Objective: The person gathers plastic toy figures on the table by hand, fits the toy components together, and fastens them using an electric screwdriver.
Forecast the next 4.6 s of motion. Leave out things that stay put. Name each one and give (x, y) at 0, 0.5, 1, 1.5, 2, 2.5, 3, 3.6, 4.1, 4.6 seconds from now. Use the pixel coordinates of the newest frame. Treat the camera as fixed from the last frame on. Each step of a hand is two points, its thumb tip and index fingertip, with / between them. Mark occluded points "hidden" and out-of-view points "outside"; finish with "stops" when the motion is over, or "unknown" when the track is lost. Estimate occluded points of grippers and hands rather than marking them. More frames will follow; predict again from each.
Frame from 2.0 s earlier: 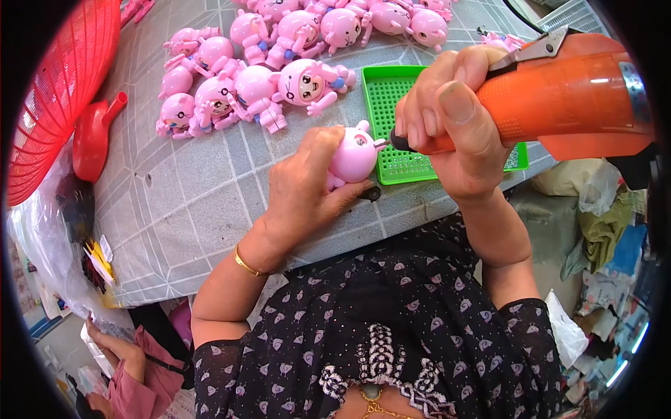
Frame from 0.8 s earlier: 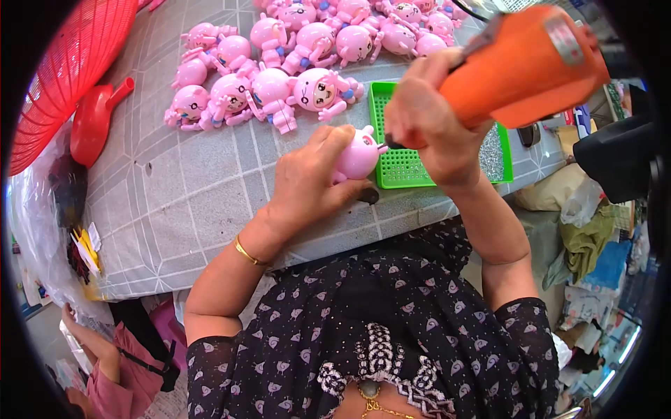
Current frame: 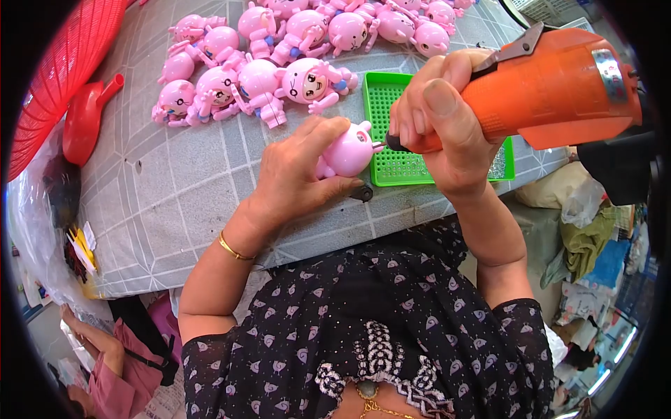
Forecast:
orange electric screwdriver: (524, 96) (519, 91) (547, 119) (535, 124) (534, 123) (544, 107) (525, 101) (523, 102) (526, 111) (523, 109)
pink plastic toy figure: (342, 152) (345, 153) (346, 162) (347, 163) (348, 164) (347, 159) stops
left hand: (354, 181)/(346, 125) (358, 183)/(352, 127) (354, 192)/(353, 135) (354, 191)/(360, 135) (356, 192)/(366, 140) (355, 186)/(356, 131) stops
right hand: (425, 88)/(443, 95) (386, 89)/(405, 112) (495, 97)/(504, 104) (480, 105)/(490, 108) (475, 109)/(487, 112) (515, 87)/(500, 89) (492, 74)/(481, 95) (479, 74)/(476, 85) (486, 82)/(482, 90) (487, 78)/(482, 85)

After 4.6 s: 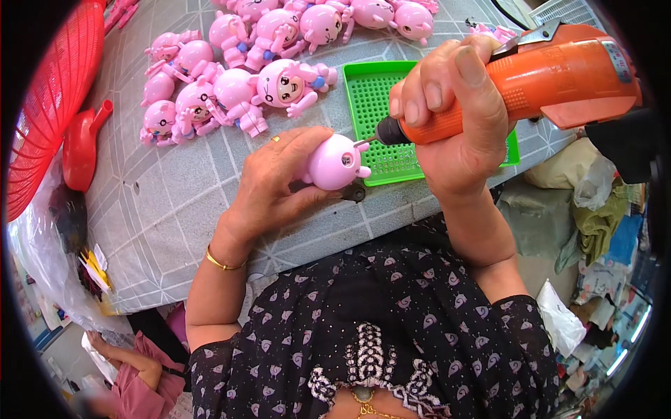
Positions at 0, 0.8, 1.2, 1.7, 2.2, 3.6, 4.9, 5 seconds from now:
orange electric screwdriver: (516, 89) (519, 114) (522, 108) (500, 45) (593, 120) (464, 45) hidden (581, 357)
pink plastic toy figure: (328, 162) (328, 161) (328, 162) (329, 164) (328, 168) (328, 170) (113, 337) (127, 362)
left hand: (337, 190)/(331, 134) (341, 189)/(332, 135) (339, 191)/(331, 135) (336, 193)/(329, 136) (335, 199)/(327, 139) (334, 202)/(326, 142) (84, 335)/(94, 314) (114, 373)/(109, 340)
right hand: (462, 55)/(460, 64) (449, 90)/(454, 98) (437, 82)/(452, 101) (343, 56)/(394, 93) (448, 63)/(452, 82) (299, 98)/(314, 95) (510, 70)/(534, 35) (514, 82)/(550, 48)

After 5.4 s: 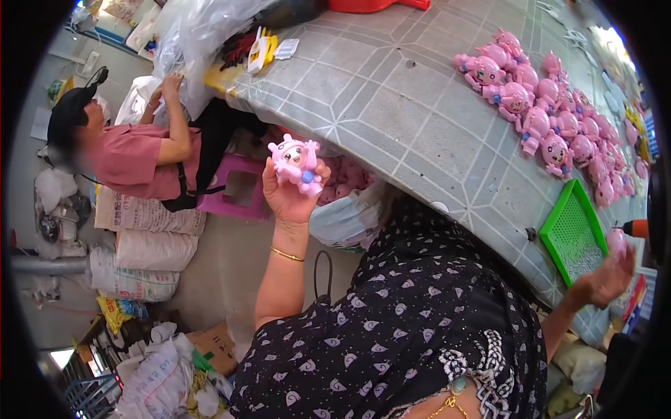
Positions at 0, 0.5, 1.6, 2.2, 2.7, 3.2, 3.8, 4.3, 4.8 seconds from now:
pink plastic toy figure: (297, 164) (481, 169) (324, 149) hidden hidden hidden hidden hidden hidden
pink plastic toy figure: (534, 130) (534, 130) (534, 130) (538, 122) (551, 158) (564, 204) (566, 203) (563, 199) (562, 193)
left hand: (265, 161)/(301, 140) (447, 159)/(489, 125) (293, 133)/(324, 118) (290, 157)/(280, 149) (536, 200)/(559, 138) (559, 223)/(597, 182) (565, 218)/(599, 181) (559, 212)/(591, 176) (570, 223)/(585, 176)
right hand: (616, 255)/(628, 245) (506, 204)/(482, 182) (508, 212)/(513, 180) (532, 141)/(549, 128) (572, 190)/(573, 169) (589, 233)/(582, 213) (575, 229)/(568, 216) (574, 227)/(573, 209) (584, 221)/(569, 212)

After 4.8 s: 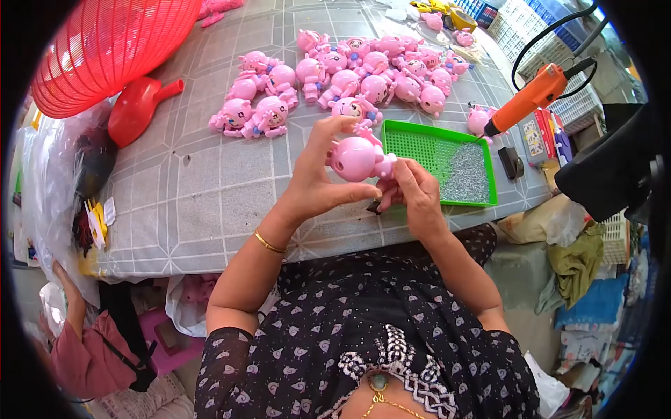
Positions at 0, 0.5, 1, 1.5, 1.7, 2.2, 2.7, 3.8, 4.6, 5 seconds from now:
orange electric screwdriver: (527, 102) (527, 102) (507, 62) (501, 93) (491, 105) (484, 112) (487, 114) (448, 95) (442, 96) (435, 96)
pink plastic toy figure: (362, 159) (372, 162) (374, 155) (382, 158) (383, 159) (385, 159) (377, 159) (369, 157) stops
left hand: (377, 187)/(359, 130) (373, 191)/(365, 143) (372, 180)/(364, 141) (378, 189)/(367, 153) (380, 190)/(373, 154) (381, 191)/(378, 156) (373, 186)/(373, 156) stops
right hand: (401, 162)/(382, 167) (443, 152)/(429, 151) (491, 67)/(490, 59) (474, 93)/(478, 95) (457, 113)/(462, 118) (452, 118)/(458, 122) (461, 116)/(467, 119) (443, 91)/(441, 90) (439, 93)/(438, 96) (429, 102)/(436, 115)

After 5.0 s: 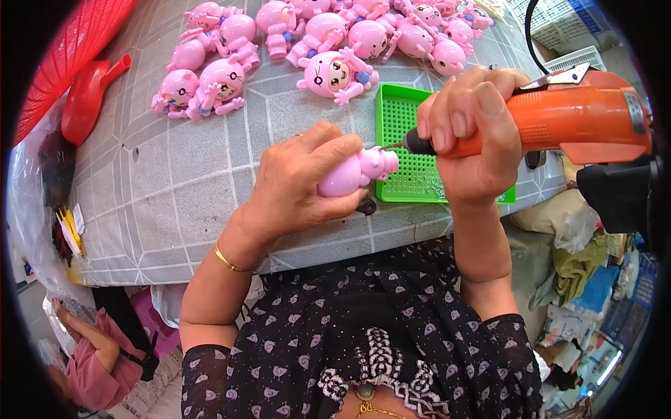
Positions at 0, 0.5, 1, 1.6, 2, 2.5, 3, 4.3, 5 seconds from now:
orange electric screwdriver: (537, 119) (545, 109) (552, 151) (548, 150) (548, 150) (549, 155) (547, 158) (541, 175) (577, 155)
pink plastic toy figure: (353, 171) (356, 167) (361, 162) (359, 165) (361, 159) stops
left hand: (358, 188)/(359, 150) (361, 180)/(361, 144) (370, 186)/(365, 142) (369, 192)/(362, 142) (362, 185)/(364, 137) stops
right hand: (482, 90)/(484, 113) (477, 79)/(486, 77) (512, 124)/(518, 125) (507, 122)/(514, 126) (515, 122)/(517, 126) (519, 133)/(525, 126) (507, 131)/(519, 134) (494, 151)/(510, 145) (550, 125)/(553, 130)

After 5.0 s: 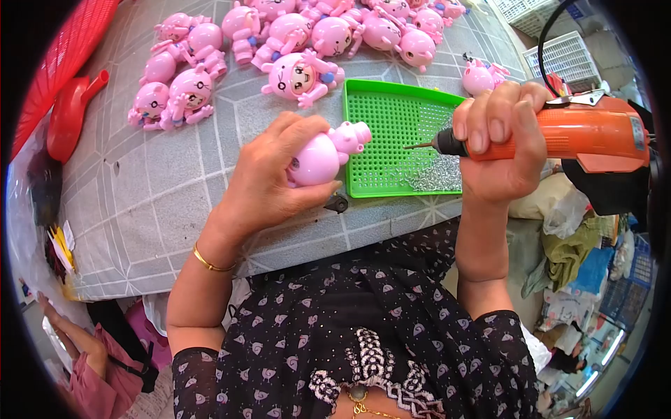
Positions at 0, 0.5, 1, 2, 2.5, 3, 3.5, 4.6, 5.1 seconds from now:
orange electric screwdriver: (550, 133) (539, 131) (527, 138) (521, 132) (555, 138) (522, 97) (509, 92) (529, 114) (541, 137)
pink plastic toy figure: (324, 154) (323, 154) (325, 153) (324, 153) (324, 154) (323, 154) (323, 154) (325, 156) (310, 184)
right hand: (516, 102)/(521, 108) (499, 102)/(506, 105) (479, 111)/(492, 117) (474, 110)/(485, 114) (529, 102)/(529, 104) (487, 63)/(482, 62) (454, 63)/(466, 59) (454, 88)/(467, 89) (486, 111)/(491, 115)

